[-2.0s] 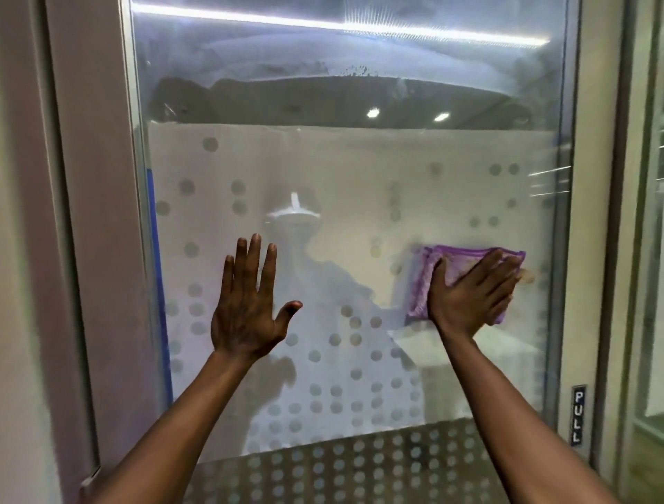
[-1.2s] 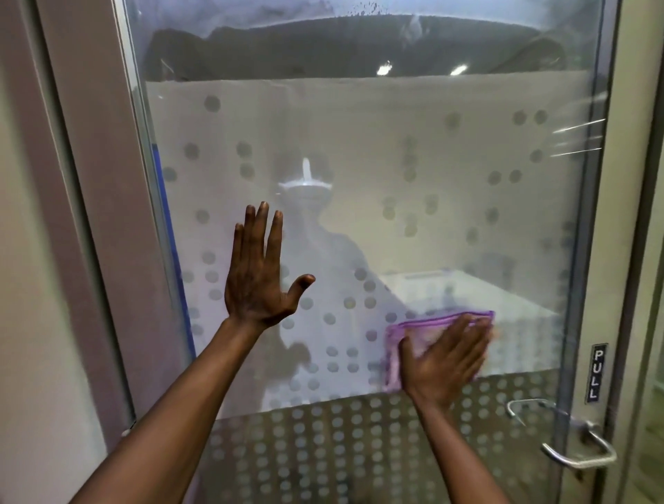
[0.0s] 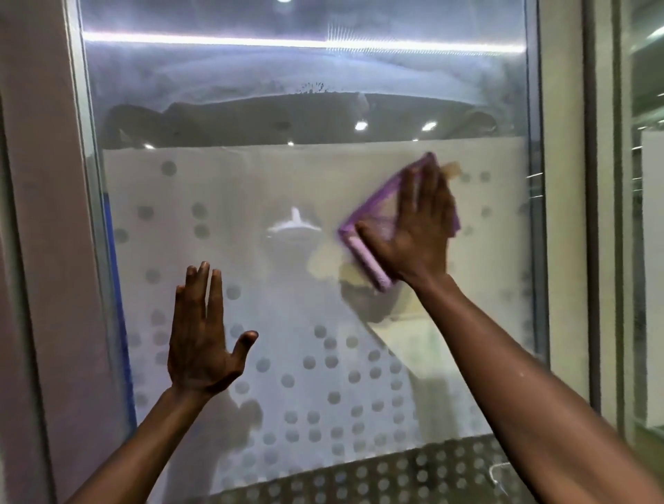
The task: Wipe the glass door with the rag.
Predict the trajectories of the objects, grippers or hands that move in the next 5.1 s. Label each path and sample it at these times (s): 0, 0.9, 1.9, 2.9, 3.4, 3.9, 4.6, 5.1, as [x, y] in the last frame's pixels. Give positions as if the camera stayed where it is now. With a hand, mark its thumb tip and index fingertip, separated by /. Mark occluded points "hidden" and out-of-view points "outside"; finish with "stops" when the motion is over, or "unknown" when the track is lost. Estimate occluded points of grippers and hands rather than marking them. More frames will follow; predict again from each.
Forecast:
purple cleaning rag: [399, 220] [246, 239] [326, 228] [399, 283] [252, 315] [308, 465] [448, 487] outside
left hand: [256, 322]/[215, 269] [245, 313]/[196, 270] [249, 317]/[206, 269] [248, 318]/[203, 271] [232, 322]/[195, 275] [255, 413]/[225, 360] [317, 482]/[295, 425] outside
right hand: [360, 224]/[416, 174] [216, 274]/[216, 201] [287, 223]/[346, 181] [366, 270]/[422, 244] [216, 326]/[233, 275] [278, 482]/[293, 424] [465, 458]/[477, 457] [573, 207]/[595, 211]

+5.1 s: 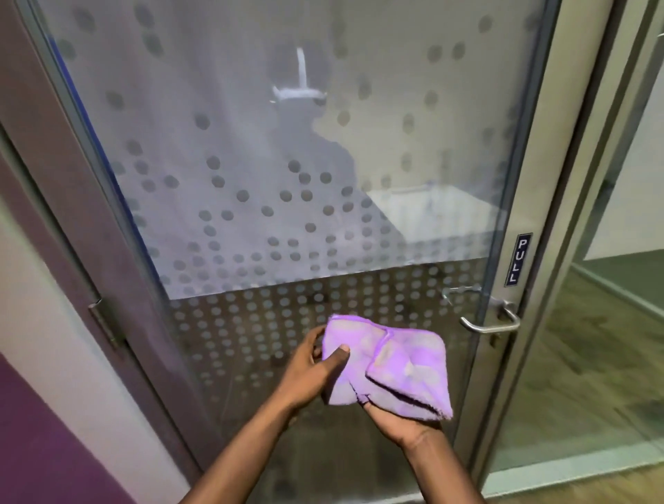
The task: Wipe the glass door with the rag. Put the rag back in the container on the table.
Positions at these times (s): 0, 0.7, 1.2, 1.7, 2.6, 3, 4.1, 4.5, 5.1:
purple cleaning rag: [386, 367] [362, 453] [361, 474] outside outside outside hidden hidden hidden
left hand: [343, 351]/[339, 331] [333, 428]/[335, 407] [326, 446]/[331, 425] outside/[287, 478] outside unknown
right hand: [593, 17]/[614, 20] [378, 455]/[399, 426] [409, 471]/[400, 473] outside outside unknown

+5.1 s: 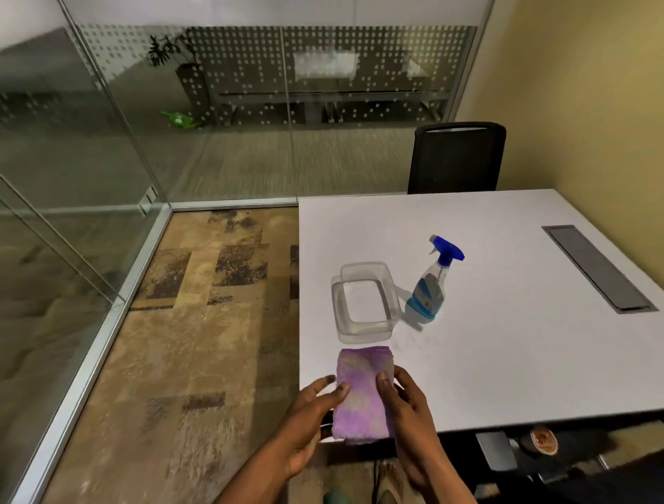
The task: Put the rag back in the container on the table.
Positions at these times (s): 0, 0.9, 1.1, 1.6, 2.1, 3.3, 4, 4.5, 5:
purple cleaning rag: [363, 395] [370, 277] [366, 275] [362, 283] [364, 281] [371, 261] stops
spray bottle with blue trigger: [432, 283] [432, 283] [432, 283] [432, 283] [432, 283] [442, 267] [375, 289] [373, 299] [374, 300]
left hand: [351, 384]/[346, 377] [356, 278]/[347, 259] [361, 278]/[357, 265] [364, 282]/[365, 281] [378, 290]/[375, 281] [437, 264]/[435, 244] [371, 288]/[364, 270] [381, 289]/[367, 265] [375, 279]/[375, 270]
right hand: [377, 370]/[373, 364] [377, 275]/[388, 267] [364, 286]/[370, 278] [367, 284]/[367, 283] [387, 282]/[382, 276] [437, 275]/[444, 265] [379, 295]/[379, 278] [379, 308]/[375, 291] [376, 302]/[377, 296]

